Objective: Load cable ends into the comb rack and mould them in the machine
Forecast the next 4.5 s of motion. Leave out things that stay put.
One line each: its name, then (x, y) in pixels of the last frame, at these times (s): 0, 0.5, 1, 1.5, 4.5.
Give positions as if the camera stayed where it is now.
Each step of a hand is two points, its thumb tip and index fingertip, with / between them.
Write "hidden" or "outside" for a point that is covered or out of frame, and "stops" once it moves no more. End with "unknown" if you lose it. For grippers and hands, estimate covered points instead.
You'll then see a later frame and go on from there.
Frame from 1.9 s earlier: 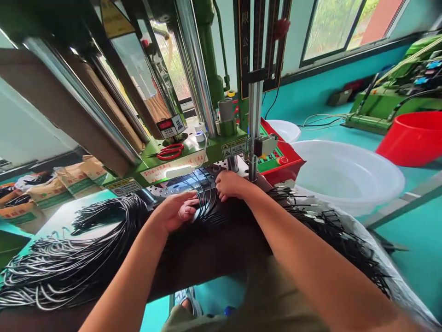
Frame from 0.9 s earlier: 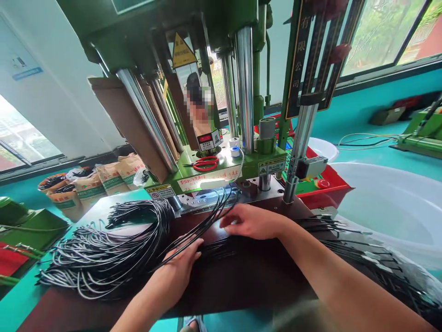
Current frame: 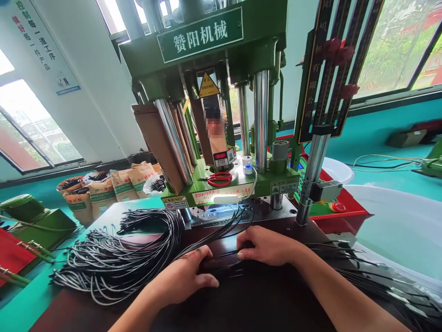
bunch of black cables with metal terminals: (224, 263) (224, 261) (223, 263) (225, 265) (280, 286)
left hand: (214, 279)/(211, 265) (209, 275)/(213, 270) (209, 273)/(212, 263) (210, 278)/(213, 264) (289, 294)/(283, 298)
right hand: (241, 259)/(240, 256) (241, 265)/(242, 259) (238, 258)/(237, 255) (244, 271)/(248, 265) (301, 250)/(285, 244)

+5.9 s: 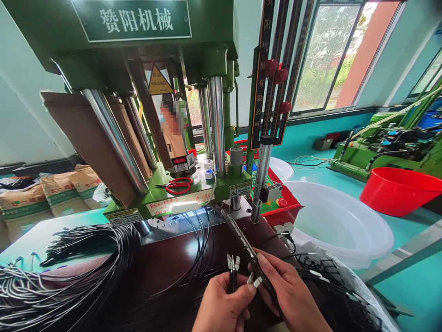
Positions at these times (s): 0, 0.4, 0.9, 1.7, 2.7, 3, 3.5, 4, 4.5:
metal comb rack: (249, 253) (249, 255) (250, 259) (255, 262) (249, 270) (260, 266) (258, 267) stops
bunch of black cables with metal terminals: (235, 279) (236, 277) (235, 279) (224, 275) (232, 276) (227, 272) (232, 277) stops
left hand: (257, 283)/(250, 290) (257, 280)/(251, 288) (256, 281)/(250, 289) (247, 277)/(244, 279) (254, 281)/(245, 290) (237, 270)/(238, 271) (244, 278)/(239, 280) (246, 272)/(239, 275) (245, 270)/(239, 283)
right hand: (258, 257)/(246, 252) (256, 259)/(246, 250) (257, 263)/(247, 249) (260, 264)/(250, 253) (253, 273)/(239, 259) (262, 265)/(252, 255) (263, 266)/(250, 258) stops

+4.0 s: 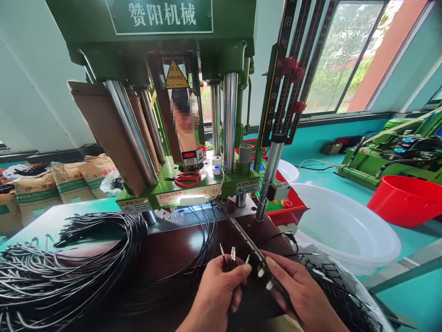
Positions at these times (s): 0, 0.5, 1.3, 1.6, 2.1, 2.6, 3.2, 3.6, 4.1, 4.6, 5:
metal comb rack: (263, 261) (259, 261) (261, 270) (259, 269) (254, 267) (248, 272) stops
bunch of black cables with metal terminals: (235, 267) (236, 269) (227, 261) (230, 264) (232, 263) (231, 263) (235, 265) (235, 268) (235, 266) (238, 268) (237, 268)
left hand: (251, 264)/(243, 267) (249, 262)/(243, 274) (238, 258)/(235, 259) (239, 257)/(232, 264) (241, 256)/(234, 269) (241, 256)/(234, 267) (238, 253)/(234, 260) (238, 256)/(234, 264) (216, 242)/(217, 241) (228, 251)/(227, 259) (228, 249)/(229, 260)
right hand: (266, 259)/(253, 253) (265, 261)/(251, 252) (267, 261)/(253, 255) (264, 261)/(249, 256) (261, 264)/(247, 257) (259, 266)/(244, 258) (263, 266)/(251, 260) (261, 272)/(247, 262) (265, 266)/(252, 262) stops

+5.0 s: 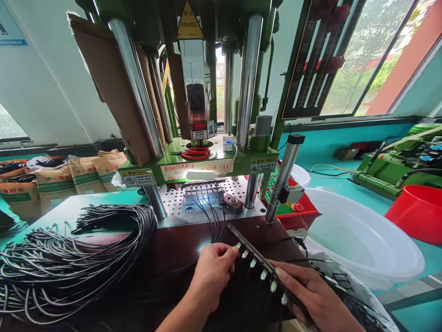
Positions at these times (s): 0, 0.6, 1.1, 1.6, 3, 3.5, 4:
metal comb rack: (267, 267) (265, 264) (253, 242) (217, 224) (266, 223) (266, 223) hidden
metal comb rack: (203, 184) (203, 184) (203, 184) (203, 184) hidden (194, 206) (180, 226)
bunch of black cables with metal terminals: (245, 267) (248, 267) (244, 245) (234, 243) hidden (231, 255) (231, 255)
left hand: (238, 248)/(238, 258) (243, 245)/(240, 259) (220, 204)/(219, 209) (219, 213)/(217, 210) (221, 222)/(222, 227) unknown
right hand: (275, 269)/(259, 264) (274, 270)/(262, 265) (264, 243)/(263, 251) (228, 208)/(226, 200) unknown

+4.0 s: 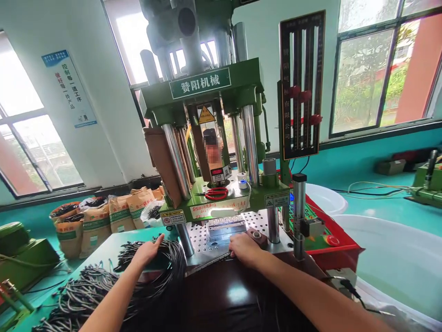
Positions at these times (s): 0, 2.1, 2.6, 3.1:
bunch of black cables with metal terminals: (266, 304) hidden (225, 252) (221, 248)

